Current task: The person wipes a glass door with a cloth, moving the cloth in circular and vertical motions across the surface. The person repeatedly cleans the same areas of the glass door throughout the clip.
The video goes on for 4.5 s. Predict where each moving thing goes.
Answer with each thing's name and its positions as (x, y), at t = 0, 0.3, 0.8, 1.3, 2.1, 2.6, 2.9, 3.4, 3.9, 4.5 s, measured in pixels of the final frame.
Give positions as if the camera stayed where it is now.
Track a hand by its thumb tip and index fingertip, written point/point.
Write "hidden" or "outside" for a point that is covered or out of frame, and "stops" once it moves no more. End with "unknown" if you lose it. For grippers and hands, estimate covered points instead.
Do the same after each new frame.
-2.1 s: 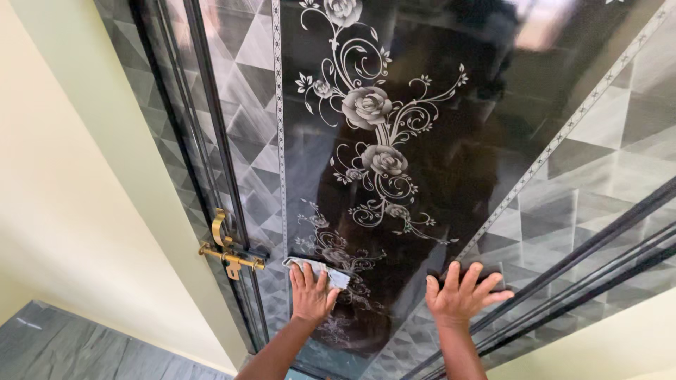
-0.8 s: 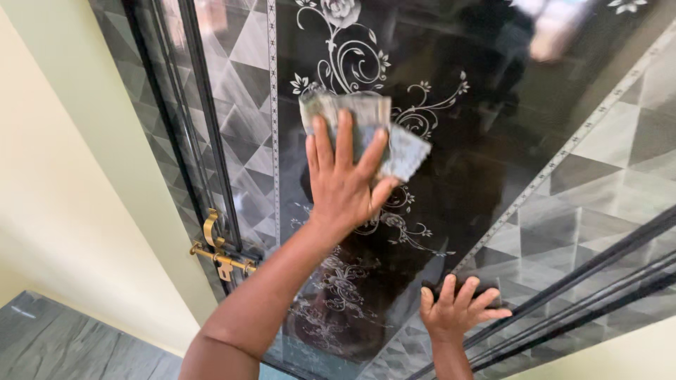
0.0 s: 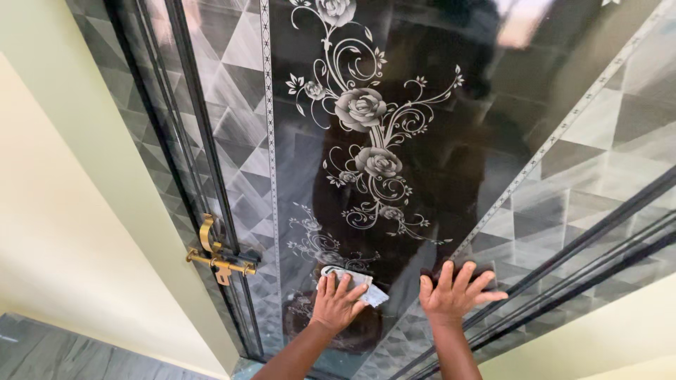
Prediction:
gray and light blue cloth: (351, 286) (354, 299) (332, 293) (389, 134) (352, 199) (340, 298) (363, 266) (509, 110) (461, 190) (382, 282)
left hand: (366, 302)/(366, 284) (357, 314)/(367, 294) (300, 303)/(318, 282) (264, 208)/(255, 183) (264, 207)/(254, 183) (265, 208)/(255, 183) (259, 206)/(248, 181) (259, 211)/(249, 185) (260, 223)/(246, 199) (263, 224)/(249, 200)
right hand: (426, 277)/(451, 260) (372, 319)/(392, 302) (315, 305)/(336, 284) (330, 151)/(373, 111) (309, 216)/(330, 185) (319, 311)/(323, 292) (336, 278)/(343, 258) (493, 90)/(542, 55) (418, 194)/(454, 168) (354, 287)/(371, 273)

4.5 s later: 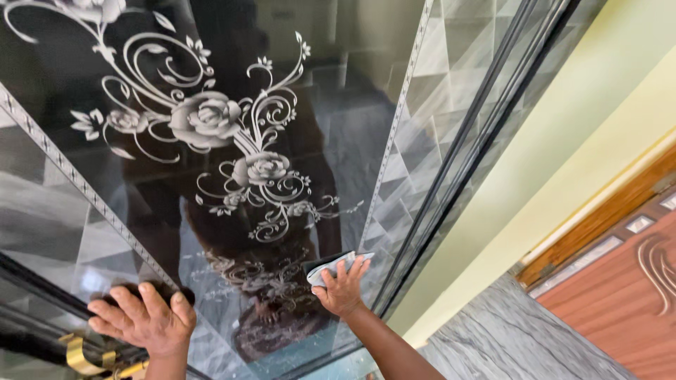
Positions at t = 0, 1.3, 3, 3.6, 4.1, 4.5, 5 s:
gray and light blue cloth: (337, 270) (422, 169) hidden (297, 263) (286, 306) (288, 309) (258, 278)
left hand: (177, 295)/(140, 281) (175, 300)/(140, 285) (177, 295)/(148, 283) (254, 335)/(232, 315) (304, 332)/(284, 309) (306, 314)/(283, 301) (290, 269)/(257, 258)
right hand: (313, 289)/(323, 268) (387, 183)/(413, 150) unknown

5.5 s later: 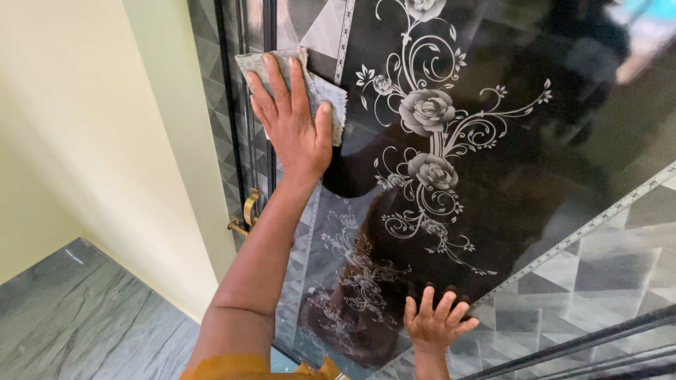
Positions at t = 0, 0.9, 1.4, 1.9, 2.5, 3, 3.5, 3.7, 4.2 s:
gray and light blue cloth: (292, 93) (293, 214) (339, 231) (333, 49) (338, 145) (342, 251) (355, 254) (381, 190) hidden
left hand: (326, 106)/(293, 67) (311, 218)/(284, 200) (362, 244)/(340, 215) (372, 69)/(339, 15) (370, 166)/(345, 127) (362, 271)/(353, 245) (373, 275)/(366, 246) (407, 219)/(401, 179) unknown

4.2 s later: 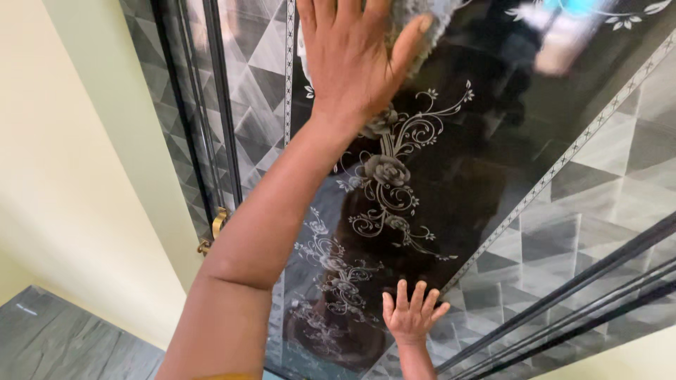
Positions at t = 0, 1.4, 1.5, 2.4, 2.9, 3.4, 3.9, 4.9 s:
gray and light blue cloth: hidden (332, 313) (337, 302) (364, 271) (383, 249) (367, 304) (359, 313) (628, 85)
right hand: (385, 294)/(404, 280) (384, 298)/(402, 283) (386, 298)/(401, 283) (386, 298)/(399, 282) (383, 301)/(396, 288) (347, 339)/(370, 316) (329, 326)/(360, 307) (551, 70)/(611, 16)

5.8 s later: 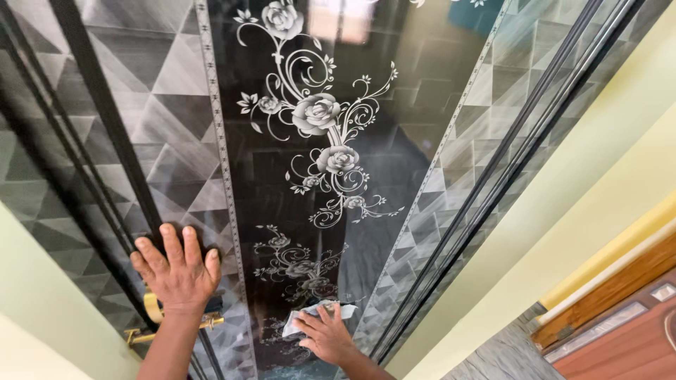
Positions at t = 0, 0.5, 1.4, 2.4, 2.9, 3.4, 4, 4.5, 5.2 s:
gray and light blue cloth: (318, 318) (337, 181) (270, 273) (365, 155) (389, 132) (326, 274) (380, 232) (493, 76) (422, 238)
right hand: (299, 341)/(295, 319) (303, 215)/(298, 183) (250, 301)/(234, 283) (330, 187)/(333, 152) (352, 151)/(369, 114) (303, 289)/(303, 271) (353, 247)/(361, 229) (459, 85)/(487, 46) (400, 241)/(418, 224)

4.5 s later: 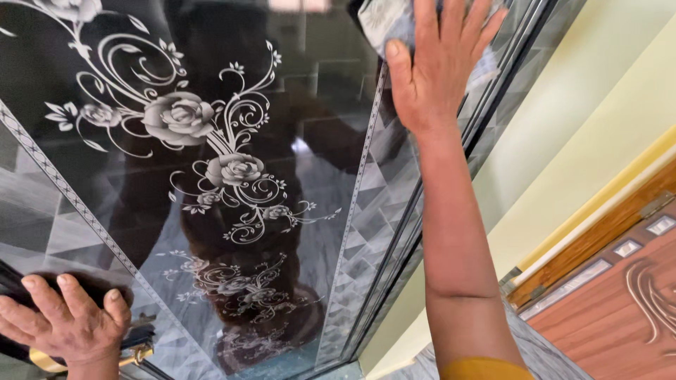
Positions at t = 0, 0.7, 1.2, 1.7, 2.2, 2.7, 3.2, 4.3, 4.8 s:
gray and light blue cloth: (431, 32) (382, 235) (357, 295) (430, 186) (450, 7) (302, 205) (306, 328) hidden (215, 237)
left hand: (111, 293)/(65, 277) (114, 293)/(67, 275) (117, 294)/(70, 275) (108, 298)/(61, 277) (111, 303)/(67, 287) (115, 300)/(72, 286) (113, 308)/(70, 294) (106, 312)/(64, 297) (105, 317)/(61, 305)
right hand: (386, 48)/outside (358, 241)/(376, 221) (333, 303)/(351, 282) (394, 196)/(421, 168) (395, 1)/outside (266, 246)/(273, 199) (295, 351)/(285, 330) unknown

